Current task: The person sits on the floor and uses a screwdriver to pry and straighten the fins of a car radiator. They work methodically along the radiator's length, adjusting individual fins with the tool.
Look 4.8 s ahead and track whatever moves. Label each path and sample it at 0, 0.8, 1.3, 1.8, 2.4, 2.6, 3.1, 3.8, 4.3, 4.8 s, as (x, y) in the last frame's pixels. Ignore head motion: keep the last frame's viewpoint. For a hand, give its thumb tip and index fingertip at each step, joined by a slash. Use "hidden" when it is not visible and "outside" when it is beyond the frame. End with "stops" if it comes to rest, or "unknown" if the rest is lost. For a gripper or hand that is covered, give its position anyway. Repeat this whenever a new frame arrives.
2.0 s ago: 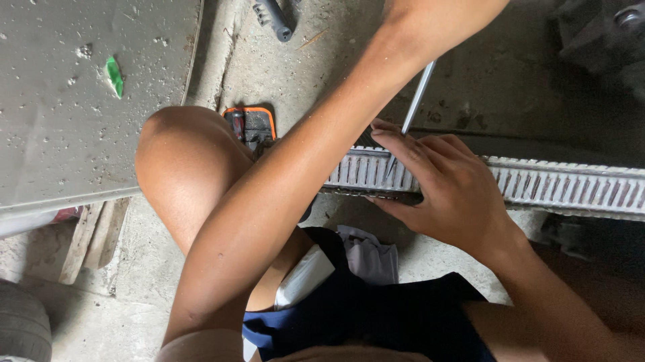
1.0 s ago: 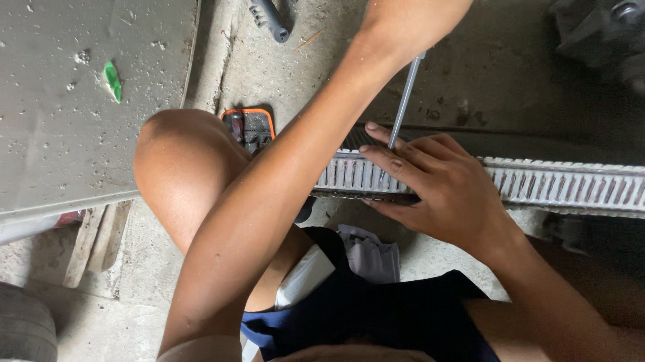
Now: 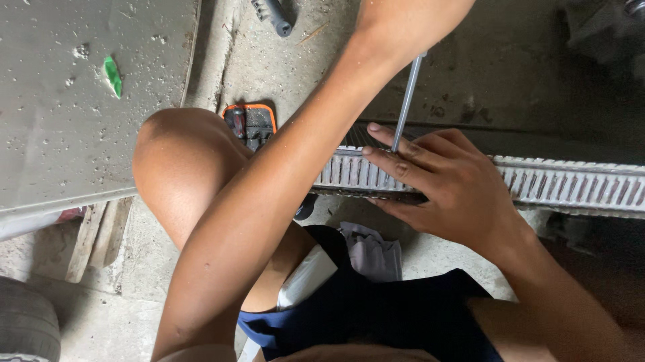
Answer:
screwdriver with red and black handle: (416, 64) (410, 95) hidden hidden (561, 89) (532, 111) (496, 115) (482, 81) (445, 23) (442, 24)
aluminium car radiator: (522, 183) (524, 180) (525, 182) (488, 176) (537, 180) (523, 179) (512, 180) (520, 181) (543, 180) (546, 182)
right hand: (377, 206)/(371, 158) (381, 202)/(369, 161) (383, 201)/(377, 150) (426, 176)/(439, 95) (420, 144)/(462, 125) (407, 151)/(445, 134) (401, 158)/(433, 139) (401, 151)/(429, 127) (388, 134)/(412, 120) (388, 132)/(413, 116)

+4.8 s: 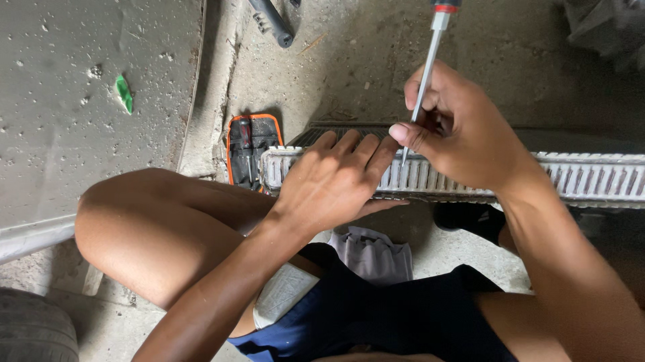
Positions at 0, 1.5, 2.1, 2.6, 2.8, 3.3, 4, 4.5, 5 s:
screwdriver with red and black handle: (439, 26) (456, 48) (448, 71) (447, 96) (609, 92) (636, 50) (493, 114) (506, 110) (509, 120)
aluminium car radiator: (554, 177) (547, 175) (550, 175) (550, 174) (458, 174) (586, 178) (536, 169) (540, 170) (541, 160)
left hand: (402, 206)/(378, 146) (403, 199)/(380, 140) (403, 202)/(381, 143) (398, 196)/(381, 143) (402, 205)/(384, 144) (394, 204)/(377, 144) (399, 199)/(383, 135) (407, 200)/(389, 135) (407, 191)/(386, 133)
right hand: (391, 135)/(415, 117) (395, 162)/(418, 138) (393, 173)/(414, 148) (404, 144)/(417, 140) (435, 124)/(465, 119) (479, 127)/(505, 115) (416, 163)/(434, 152) (422, 163)/(441, 152) (437, 152)/(444, 150)

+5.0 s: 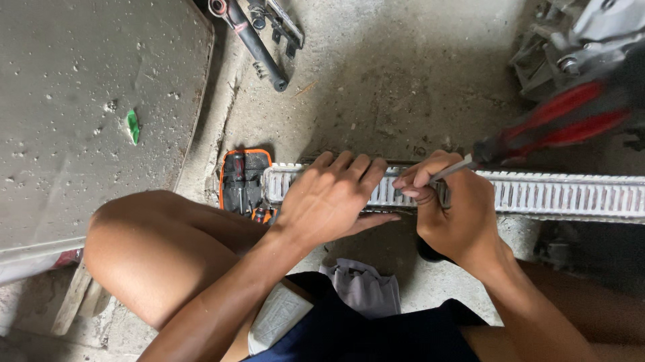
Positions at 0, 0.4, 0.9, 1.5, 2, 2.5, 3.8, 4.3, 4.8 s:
screwdriver with red and black handle: (478, 157) (633, 160) (618, 270) (506, 298) (490, 292) (587, 312) (625, 252) (604, 224) (573, 170)
aluminium car radiator: (509, 193) (486, 203) (510, 198) (483, 198) (462, 204) (520, 207) (578, 219) (580, 203) (442, 171)
left hand: (393, 221)/(372, 168) (386, 225)/(367, 173) (380, 224)/(380, 161) (355, 238)/(386, 193) (259, 206)/(276, 125) (386, 242)/(425, 165) (417, 251)/(441, 192) (410, 229)/(428, 180) (406, 199)/(433, 152)
right hand: (418, 184)/(424, 182) (523, 150)/(531, 150) (498, 246)/(523, 245) (430, 274)/(447, 276) (421, 275)/(437, 278) (456, 273)/(506, 278) (475, 220)/(517, 222) (466, 194)/(508, 199) (458, 159)/(494, 162)

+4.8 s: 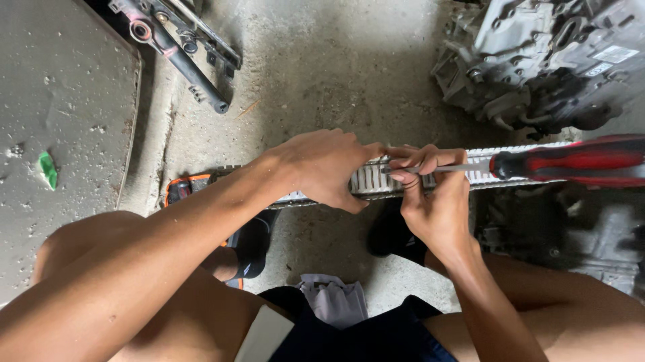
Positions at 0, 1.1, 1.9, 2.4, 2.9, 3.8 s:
screwdriver with red and black handle: (490, 166) (491, 153) (496, 149) (612, 103) (471, 21) (378, 66)
aluminium car radiator: (388, 176) (393, 177) (402, 179) (437, 164) (417, 168) (440, 150)
left hand: (357, 207)/(376, 160) (366, 208)/(376, 164) (376, 216)/(380, 171) (366, 198)/(376, 163) (347, 201)/(356, 154) (324, 183)/(321, 138)
right hand: (398, 165)/(427, 165) (399, 163)/(430, 158) (410, 171)/(436, 164) (465, 154)/(502, 134) (412, 107)/(422, 82) (350, 140)/(360, 113)

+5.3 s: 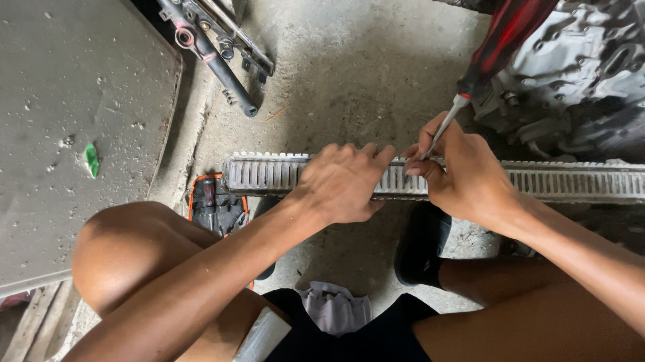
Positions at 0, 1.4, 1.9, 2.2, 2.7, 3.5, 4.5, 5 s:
screwdriver with red and black handle: (462, 100) (491, 105) (498, 99) (500, 98) (505, 97) (499, 114) (560, 97) (570, 119)
aluminium car radiator: (514, 181) (421, 185) (419, 184) (419, 184) (417, 182) (420, 190) (446, 192) (457, 193)
left hand: (378, 205)/(379, 161) (385, 214)/(390, 163) (387, 213)/(390, 164) (386, 213)/(391, 162) (387, 213)/(391, 163) (381, 217)/(383, 168) (389, 218)/(391, 170) (405, 219)/(399, 172)
right hand: (432, 167)/(427, 149) (448, 173)/(451, 163) (445, 173)/(454, 159) (445, 171)/(453, 156) (453, 169)/(453, 156) (446, 180)/(452, 163) (467, 161)/(481, 148) (462, 169)/(486, 158)

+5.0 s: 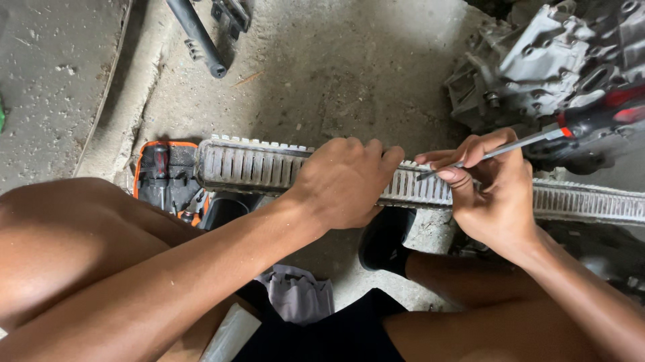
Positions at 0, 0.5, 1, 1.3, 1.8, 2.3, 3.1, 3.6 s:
screwdriver with red and black handle: (554, 131) (545, 125) (495, 67) (449, 57) (462, 63) (475, 63) (470, 70) (472, 75)
right hand: (443, 166)/(470, 159) (442, 160)/(467, 154) (443, 152)/(441, 134) (425, 150)/(427, 134) (430, 155)/(436, 141) (428, 157)/(436, 141) (425, 163)/(436, 147) (422, 171)/(433, 154)

